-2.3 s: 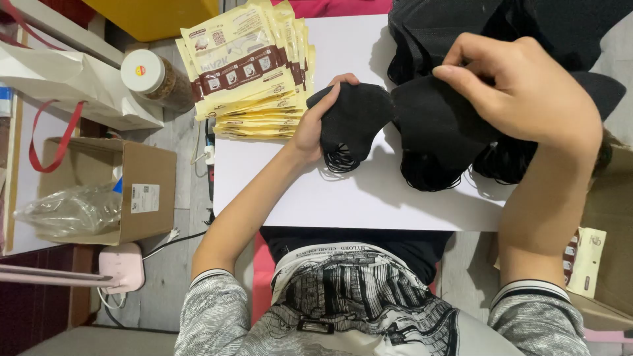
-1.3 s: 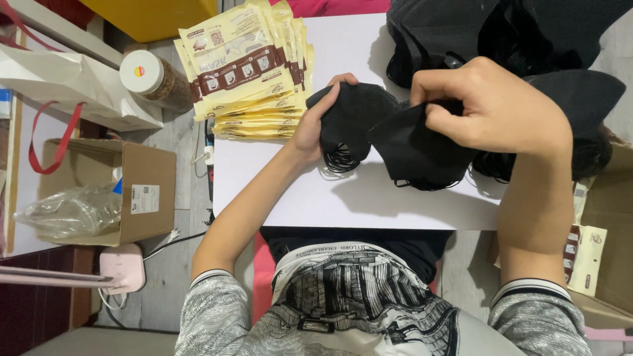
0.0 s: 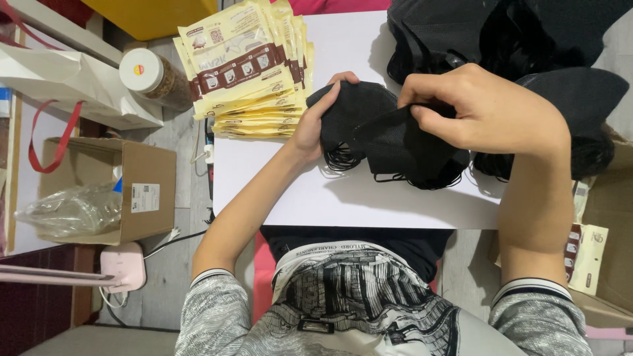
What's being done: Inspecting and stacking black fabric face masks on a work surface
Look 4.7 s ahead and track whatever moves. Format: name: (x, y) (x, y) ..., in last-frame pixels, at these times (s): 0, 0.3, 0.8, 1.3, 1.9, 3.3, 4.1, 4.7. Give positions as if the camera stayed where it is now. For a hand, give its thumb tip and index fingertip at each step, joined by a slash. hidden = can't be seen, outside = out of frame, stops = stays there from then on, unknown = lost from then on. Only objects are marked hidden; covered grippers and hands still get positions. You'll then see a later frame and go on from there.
stack of black face masks: (348, 113) (348, 112) (354, 116) (352, 106) (348, 116) (352, 125) (354, 120) (354, 120)
black fabric face mask: (408, 141) (406, 140) (387, 171) (364, 158) (358, 131) (359, 132) (357, 121) (356, 120)
left hand: (339, 84)/(354, 82) (339, 83)/(354, 83) (340, 85)/(354, 87) (342, 87)/(357, 89) (337, 86)/(359, 92) (353, 106)/(365, 97) (348, 101)/(351, 88) (347, 97)/(352, 88)
right hand: (418, 114)/(408, 114) (415, 113)/(401, 110) (388, 154)/(382, 151) (366, 148)/(384, 139) (373, 115)/(397, 114) (380, 111)/(390, 107) (376, 107)/(408, 106) (376, 106)/(409, 106)

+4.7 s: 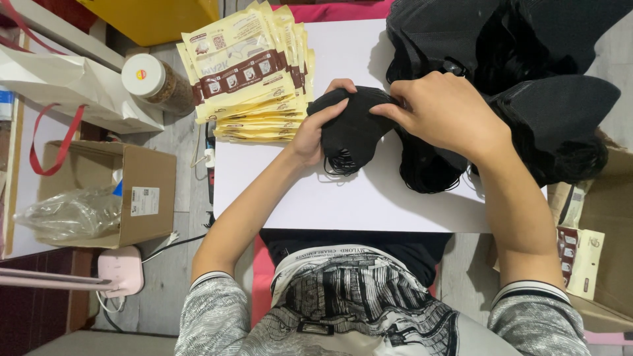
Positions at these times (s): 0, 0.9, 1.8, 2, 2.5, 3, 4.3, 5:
left hand: (347, 101)/(352, 92) (347, 98)/(362, 79) (347, 98)/(356, 89) stops
right hand: (375, 110)/(407, 111) (377, 109)/(409, 109) (377, 110)/(407, 109) (377, 111)/(406, 109) (406, 98)/(427, 100) (438, 110)/(438, 93) (448, 111)/(442, 93) (452, 114)/(441, 98)

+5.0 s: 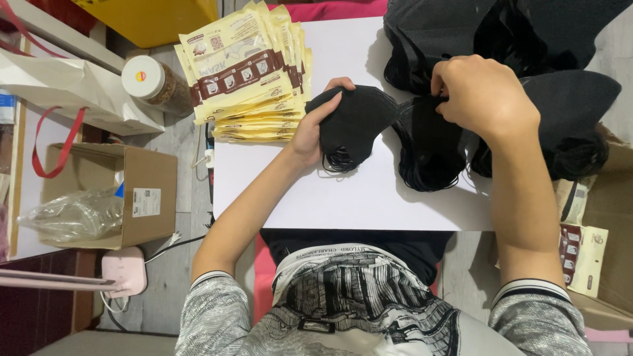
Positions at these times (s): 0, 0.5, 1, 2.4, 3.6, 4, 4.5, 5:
black fabric face mask: (432, 133) (431, 133) (432, 131) (441, 121) (431, 112) (415, 108) (393, 147) (372, 167)
right hand: (450, 111)/(439, 96) (452, 111)/(442, 103) (449, 110)/(445, 103) (437, 89)/(439, 85) (432, 72)/(448, 84) (441, 82)/(433, 80) (416, 128)/(400, 122) (388, 150)/(370, 150)

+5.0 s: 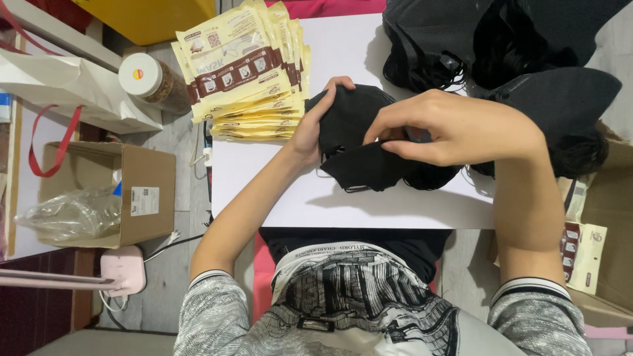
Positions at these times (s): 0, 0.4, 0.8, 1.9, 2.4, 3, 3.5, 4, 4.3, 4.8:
black fabric face mask: (370, 166) (354, 150) (354, 144) (345, 129) (349, 127) (347, 117) stops
left hand: (334, 87)/(349, 89) (337, 90)/(354, 91) (337, 92)/(351, 98) (307, 80)/(347, 97) (345, 104)/(346, 96) (335, 92)/(338, 90) (339, 100)/(341, 93) (336, 94)/(341, 94) (336, 92)/(352, 74) (336, 94)/(346, 91)
right hand: (387, 148)/(369, 149) (372, 139)/(371, 135) (367, 128)/(377, 125) (364, 102)/(370, 103) (364, 101)/(371, 102) (363, 104)/(390, 95) (366, 107)/(397, 102) stops

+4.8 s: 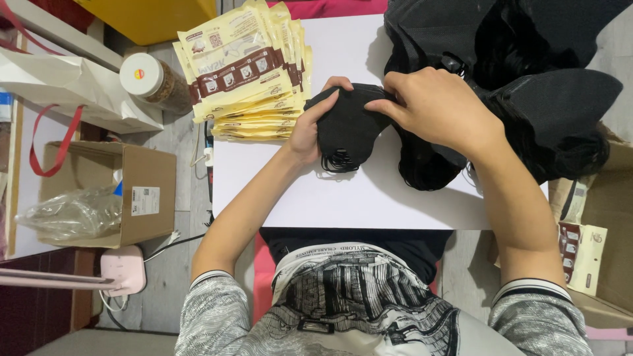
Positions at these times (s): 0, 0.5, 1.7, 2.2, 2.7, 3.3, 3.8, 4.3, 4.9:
black fabric face mask: (351, 119) (352, 118) (352, 119) (352, 120) (353, 121) (353, 120) (353, 114) (354, 113) (352, 105)
left hand: (338, 94)/(348, 91) (340, 93)/(348, 92) (340, 93)/(349, 94) (340, 93)/(349, 95) (345, 99)/(349, 94) (343, 93)/(351, 92) (345, 96)/(359, 65) (347, 98)/(354, 74) (341, 92)/(344, 70)
right hand: (369, 106)/(400, 103) (370, 107)/(401, 102) (370, 107)/(400, 103) (370, 108)/(400, 104) (372, 108)/(398, 103) (371, 107)/(400, 105) (372, 98)/(401, 98) (377, 98)/(405, 97) (420, 84)/(434, 77)

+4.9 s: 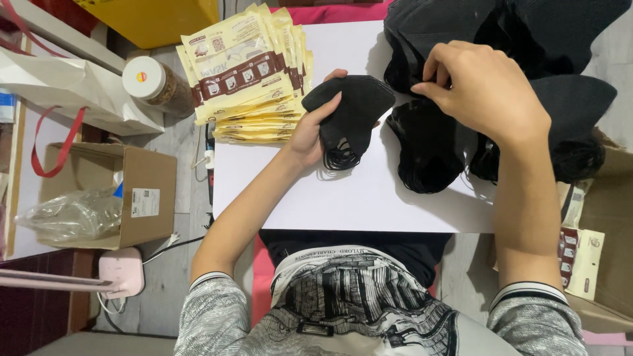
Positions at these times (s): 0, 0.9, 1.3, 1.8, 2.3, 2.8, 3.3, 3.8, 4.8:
black fabric face mask: (428, 138) (428, 138) (428, 138) (430, 137) (431, 136) (430, 136) (432, 135) (434, 134) (438, 123)
right hand: (419, 90)/(433, 83) (440, 120)/(436, 100) (441, 120)/(436, 99) (439, 119)/(437, 102) (439, 121)/(440, 107) (443, 116)/(438, 108) (447, 113)/(445, 107) (445, 115)/(443, 114) (428, 90)/(437, 82)

